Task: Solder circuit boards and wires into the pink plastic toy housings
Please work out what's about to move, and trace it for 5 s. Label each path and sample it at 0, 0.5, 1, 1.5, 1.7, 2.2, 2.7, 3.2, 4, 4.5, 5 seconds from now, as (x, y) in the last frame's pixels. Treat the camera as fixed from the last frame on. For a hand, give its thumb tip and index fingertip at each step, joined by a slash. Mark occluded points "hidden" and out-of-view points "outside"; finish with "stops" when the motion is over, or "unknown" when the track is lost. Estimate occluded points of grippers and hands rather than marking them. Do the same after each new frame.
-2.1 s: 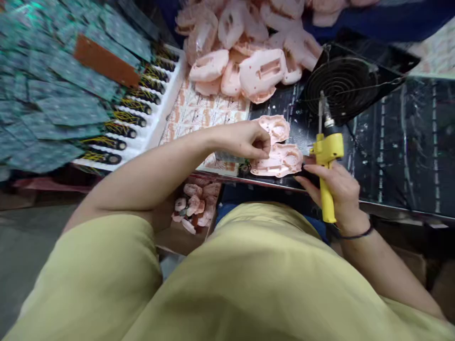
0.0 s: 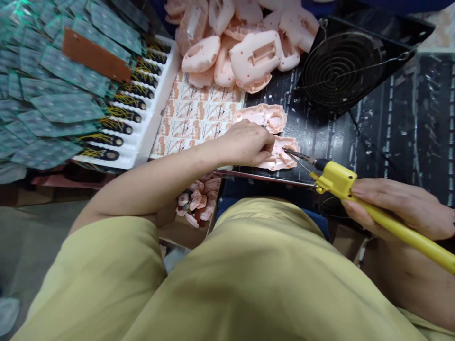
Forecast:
yellow soldering gun: hidden (349, 180) (351, 182) (355, 182) (359, 178) (369, 167) (264, 134) (265, 130) (278, 119) (303, 128) hidden
green circuit board with wires: hidden (235, 154) (242, 147) (245, 142) (248, 140) (240, 144) (236, 148) (237, 146) (237, 146) (248, 150) (231, 140)
left hand: (265, 153)/(263, 156) (230, 169)/(220, 168) (239, 147)/(236, 153) (261, 143)/(256, 149) (250, 147)/(246, 147) (248, 172)/(244, 162) (242, 171)/(239, 163) (229, 162)/(230, 155) (229, 160)/(233, 150) (262, 149)/(264, 150) (273, 146)/(273, 149)

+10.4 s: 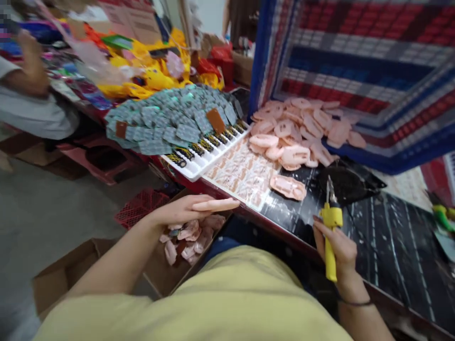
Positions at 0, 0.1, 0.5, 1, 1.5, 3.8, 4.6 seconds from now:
yellow soldering gun: (332, 223) (331, 225) (333, 225) (336, 225) (342, 225) (357, 233) (317, 216)
pink plastic toy housing: hidden hidden hidden (293, 158) (277, 225) (294, 222) (294, 222)
right hand: (316, 228)/(314, 221) (315, 228)/(314, 223) (316, 228)/(315, 223) (318, 228)/(318, 223) (322, 229)/(325, 220) (337, 241)/(334, 231) (305, 228)/(301, 216)

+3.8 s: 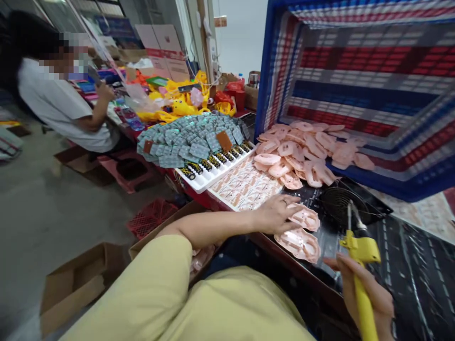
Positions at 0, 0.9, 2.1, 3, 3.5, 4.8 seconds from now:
yellow soldering gun: (361, 260) (319, 237) (315, 237) (341, 244) (370, 319) (373, 312)
green circuit board with wires: hidden hidden (257, 157) (264, 188) (267, 206) (269, 204)
left hand: (299, 228)/(301, 209) (247, 139)/(249, 139) (269, 136)/(263, 139) (289, 225)/(289, 227) (292, 233)/(287, 232) (292, 231)/(288, 230)
right hand: (340, 268)/(336, 255) (308, 250)/(301, 236) (298, 255)/(299, 239) (309, 252)/(317, 239) (370, 330)/(386, 309) (357, 311)/(365, 313)

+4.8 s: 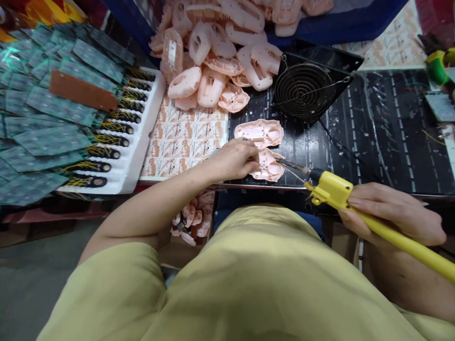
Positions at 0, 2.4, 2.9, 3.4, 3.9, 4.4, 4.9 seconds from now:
yellow soldering gun: (343, 199) (267, 135) (277, 126) (276, 131) (360, 162) (318, 173) (321, 172)
pink plastic toy housing: (259, 133) (259, 133) (261, 140) (256, 144) (264, 143) stops
green circuit board with wires: (216, 154) (225, 164) stops
green circuit board with wires: hidden hidden hidden (183, 125) (218, 130) hidden hidden
brown rectangular circuit board: (83, 91) (83, 91) (71, 93) (122, 106) stops
left hand: (255, 165)/(251, 167) (155, 100)/(164, 105) (124, 83)/(128, 85) (191, 84)/(186, 92) (256, 144)/(256, 145) stops
right hand: (329, 206)/(337, 204) (274, 148)/(259, 149) (276, 147)/(266, 140) (272, 153)/(264, 147) (348, 176)/(374, 143) (306, 182)/(318, 179) (311, 181)/(322, 180)

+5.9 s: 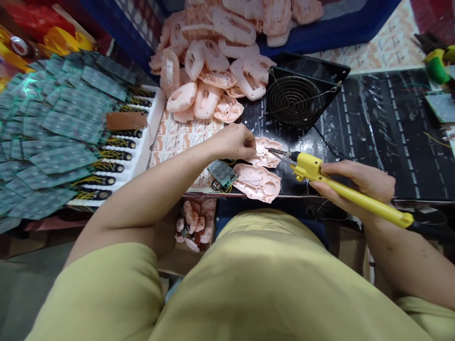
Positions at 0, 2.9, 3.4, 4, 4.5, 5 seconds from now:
yellow soldering gun: (320, 175) (326, 173) (325, 166) (323, 157) (276, 160) (289, 165)
pink plastic toy housing: hidden (173, 102) (213, 117) (221, 149) (223, 164) (217, 166)
left hand: (252, 154)/(251, 155) (181, 147)/(178, 125) (216, 128)/(215, 104) (232, 138)/(224, 110) (221, 170)/(225, 155) (220, 174)/(227, 159)
right hand: (311, 181)/(320, 171) (317, 174)/(330, 165) unknown

